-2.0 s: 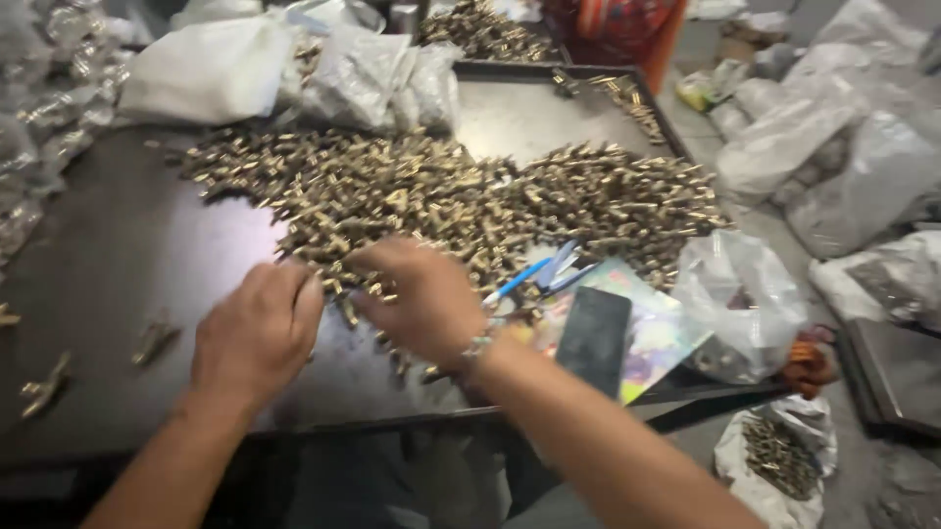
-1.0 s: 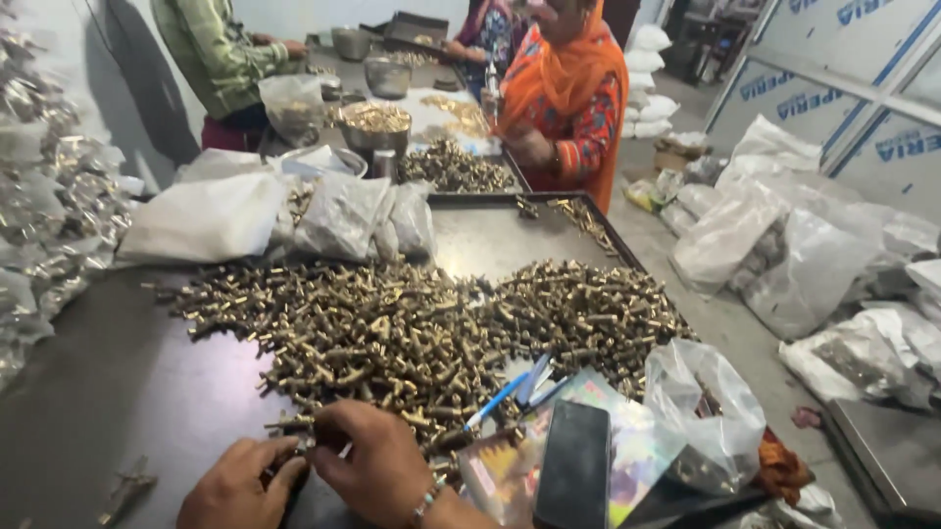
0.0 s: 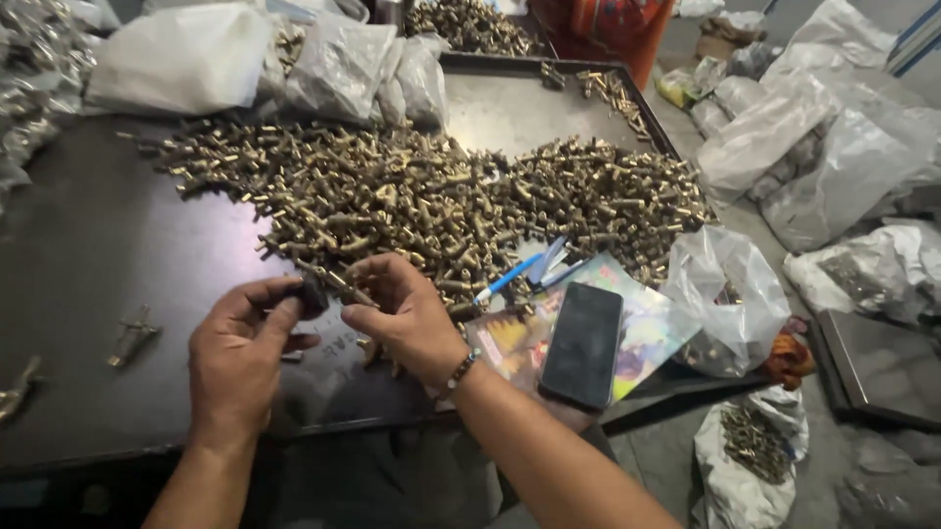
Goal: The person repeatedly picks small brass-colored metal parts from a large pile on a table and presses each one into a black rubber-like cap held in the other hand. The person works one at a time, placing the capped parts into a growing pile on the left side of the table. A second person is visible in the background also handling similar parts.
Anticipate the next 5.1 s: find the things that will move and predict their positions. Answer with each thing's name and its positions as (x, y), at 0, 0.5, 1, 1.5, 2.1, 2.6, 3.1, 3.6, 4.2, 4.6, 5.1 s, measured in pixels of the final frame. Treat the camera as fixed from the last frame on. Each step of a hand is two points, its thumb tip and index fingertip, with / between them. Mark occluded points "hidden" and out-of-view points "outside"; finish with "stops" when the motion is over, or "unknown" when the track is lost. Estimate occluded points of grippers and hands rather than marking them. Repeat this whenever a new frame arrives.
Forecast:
black knob-shaped cap: (310, 297) (322, 302) (332, 302) (331, 304) (297, 291) (316, 293) (336, 300) (328, 295) (345, 309) stops
brass valve part: (341, 285) (354, 295) (361, 300) (358, 289) outside stops
brass valve part: hidden hidden hidden hidden hidden (350, 293) (370, 286) (372, 286) (375, 293) (375, 289) (381, 294)
left hand: (291, 303)/(297, 286) (303, 307)/(305, 289) (320, 315)/(317, 297) (316, 320)/(316, 302) (301, 303)/(286, 296) (305, 307)/(291, 299) (325, 313)/(319, 295) (321, 310)/(315, 294) (328, 320)/(331, 305) (323, 313)/(321, 296) (330, 322)/(326, 300)
right hand: (353, 300)/(358, 275) (365, 298)/(356, 298) (369, 299)/(360, 304) (348, 298)/(353, 300) (329, 239)/(324, 212) (362, 311)/(373, 300) (378, 284)/(371, 281) (383, 288)/(377, 279) (380, 296)/(373, 283) (392, 287)/(387, 275) (389, 298)/(382, 284)

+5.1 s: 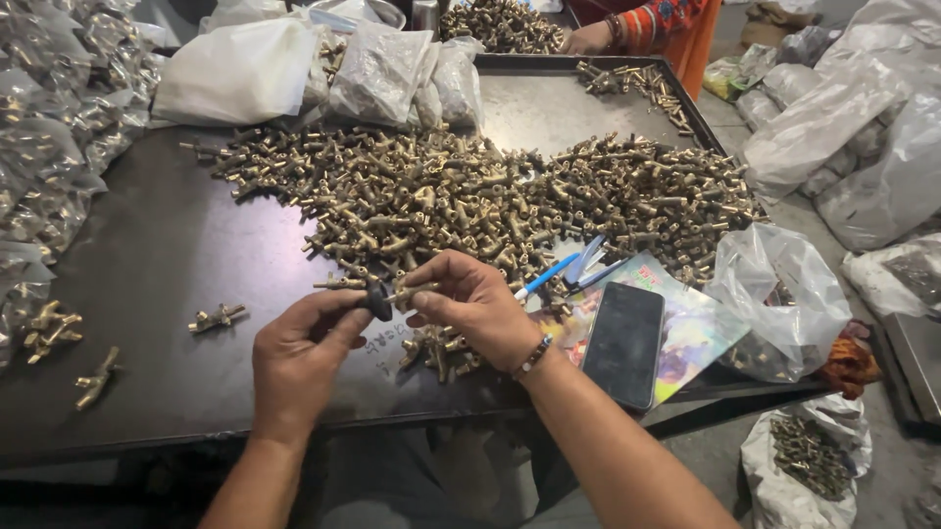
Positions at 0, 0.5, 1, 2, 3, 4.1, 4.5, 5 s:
black knob-shaped cap: (378, 301) (390, 304) (388, 322) (389, 334) (323, 289) (397, 319) (405, 326) (406, 326)
brass valve part: (413, 292) (419, 299) (411, 310) (416, 325) (64, 393) stops
left hand: (364, 318)/(362, 297) (377, 323)/(371, 304) (368, 327)/(377, 320) (368, 329)/(379, 330) (329, 307)/(314, 299) (384, 333)/(381, 315) (388, 338)/(387, 318) (393, 339)/(383, 320)
right hand: (421, 296)/(414, 282) (415, 294)/(414, 296) (409, 323)/(407, 309) (410, 336)/(408, 319) (355, 258)/(348, 234) (440, 303)/(432, 310) (433, 322)/(420, 314) (428, 308)/(429, 330)

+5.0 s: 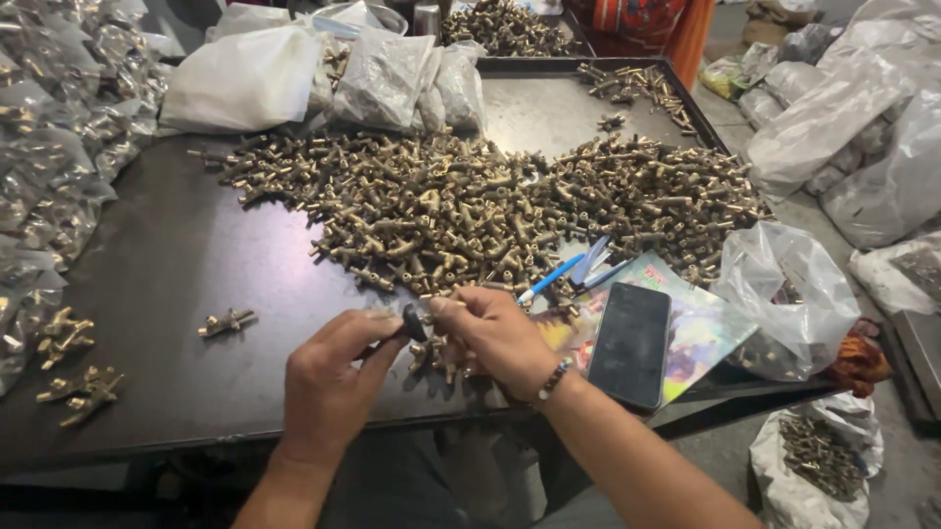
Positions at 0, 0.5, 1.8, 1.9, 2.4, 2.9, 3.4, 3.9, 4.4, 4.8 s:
black knob-shaped cap: (413, 323) (387, 314) (406, 309) (409, 309) (402, 326) (407, 313) (394, 312) (390, 304) (415, 318) (409, 315)
brass valve part: (440, 312) (65, 427) stops
brass valve part: hidden hidden (441, 304) (443, 304) (430, 318) (440, 305) (132, 362) stops
left hand: (400, 336)/(391, 317) (384, 325)/(372, 317) (394, 327)/(390, 307) (396, 325)/(390, 308) (383, 328)/(391, 317) (393, 330)/(387, 312) (384, 325)/(373, 316) (382, 318)/(377, 309) (400, 328)/(401, 312) (395, 328)/(398, 310)
right hand: (434, 306)/(436, 327) (386, 300)/(387, 263) (463, 291)/(453, 293) (461, 293)/(451, 298) (433, 327)/(427, 313) (443, 296)/(441, 308) (425, 332)/(444, 331) (438, 341)/(447, 327) (450, 336)/(445, 316) (452, 329)/(447, 310)

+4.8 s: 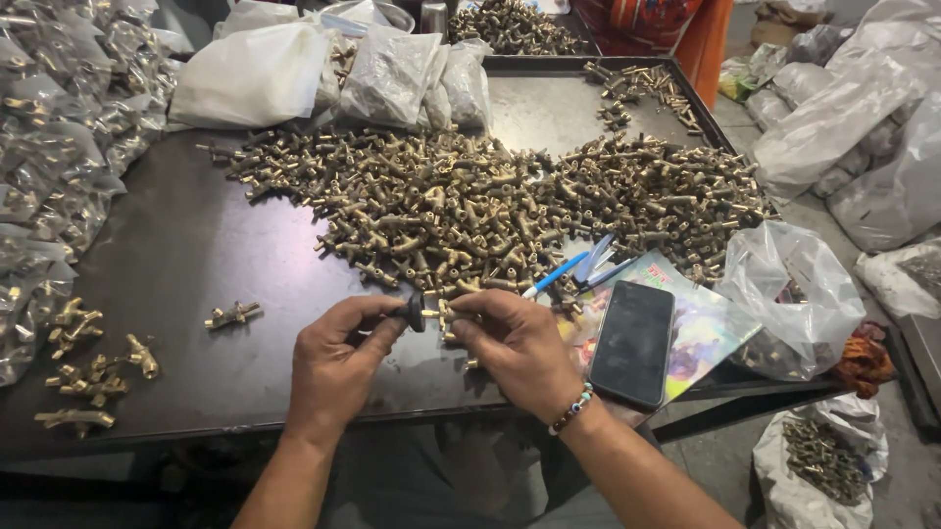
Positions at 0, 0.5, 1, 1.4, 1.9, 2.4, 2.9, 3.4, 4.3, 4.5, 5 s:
black knob-shaped cap: (413, 312) (419, 329) (420, 311) (406, 318) (407, 312) (410, 306) (416, 313) (422, 316) (424, 313) (403, 304) (379, 318)
brass valve part: (447, 314) (442, 325) (453, 311) (184, 303) stops
brass valve part: hidden hidden hidden hidden hidden (453, 295) (449, 305) (452, 307) (451, 301) (464, 264) (156, 378)
left hand: (400, 324)/(402, 307) (403, 330)/(411, 320) (403, 326)/(401, 308) (401, 329)/(392, 316) (396, 324)/(388, 314) (399, 320)/(396, 310) (402, 326)/(400, 312) (408, 331)/(407, 316) (411, 332)/(404, 317) (401, 323)/(392, 310) (397, 334)/(381, 326)
right hand: (456, 325)/(451, 307) (454, 332)/(446, 319) (458, 306)/(454, 311) (414, 294)/(412, 264) (451, 347)/(453, 336) (472, 291)/(468, 286) (464, 309)/(457, 297) (463, 311)/(456, 298) (450, 300)/(446, 304) (466, 264)/(460, 268) (372, 281)/(380, 266)

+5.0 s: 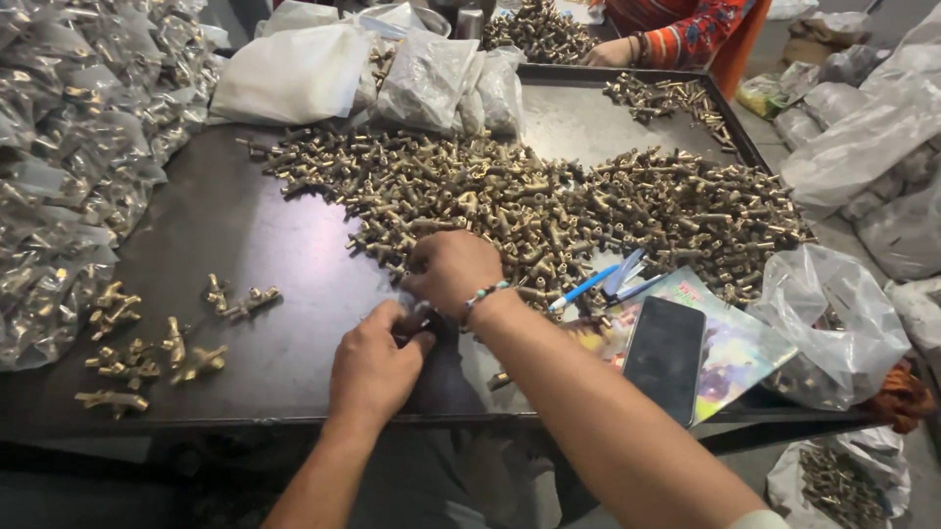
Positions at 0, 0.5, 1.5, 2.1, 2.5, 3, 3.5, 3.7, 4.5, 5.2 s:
black knob-shaped cap: (412, 319) (425, 307) (449, 325) (437, 310) (432, 319) (427, 310) (393, 289) (388, 289) (391, 293) (395, 307)
brass valve part: hidden (475, 276) (480, 316) (503, 277) (307, 341) stops
left hand: (429, 337)/(413, 327) (418, 321)/(410, 310) (430, 332)/(436, 317) (429, 330)/(423, 315) (426, 331)/(415, 321) (416, 324)/(404, 314) (392, 301)/(379, 295) (385, 299)/(373, 293) (380, 300)/(378, 290) (376, 309)/(386, 298)
right hand: (406, 282)/(414, 267) (476, 273)/(478, 263) (480, 319)/(471, 321) (483, 280)/(486, 309) (446, 269)/(445, 244) (443, 313)/(441, 304) (419, 259)/(426, 286) (419, 304)/(417, 281) (430, 297)/(426, 285) (429, 308)/(425, 297)

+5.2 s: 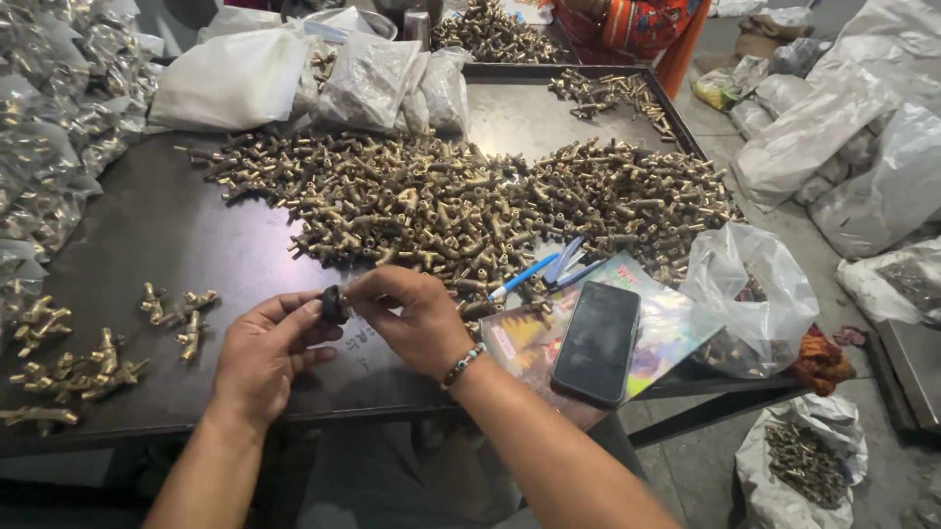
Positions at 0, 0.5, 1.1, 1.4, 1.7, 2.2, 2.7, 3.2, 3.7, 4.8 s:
black knob-shaped cap: (332, 306) (338, 293) (345, 298) (344, 293) (357, 299) (355, 311) (348, 293) (359, 308) (352, 297) (370, 309)
brass valve part: (357, 300) (380, 267) (205, 269) stops
brass valve part: hidden hidden (377, 287) (373, 286) (381, 288) (374, 291) (408, 242) (213, 295) stops
brass valve part: hidden hidden hidden hidden hidden hidden hidden hidden (385, 287) (396, 304)
left hand: (312, 307)/(323, 297) (331, 306)/(323, 295) (338, 310)/(325, 301) (337, 304)/(330, 296) (343, 310)/(339, 296) (338, 314)/(348, 306) (350, 310)/(344, 304) (351, 317)/(348, 298) (341, 308)/(339, 293) (362, 324)/(354, 306)
right hand: (359, 303)/(354, 292) (380, 253)/(378, 264) (403, 294)/(389, 280) (386, 290)/(384, 278) (393, 293)/(387, 281) (385, 301)/(375, 291) (399, 241)/(393, 247) (384, 293)/(365, 287) (395, 280)/(395, 277) (396, 285)/(397, 293)

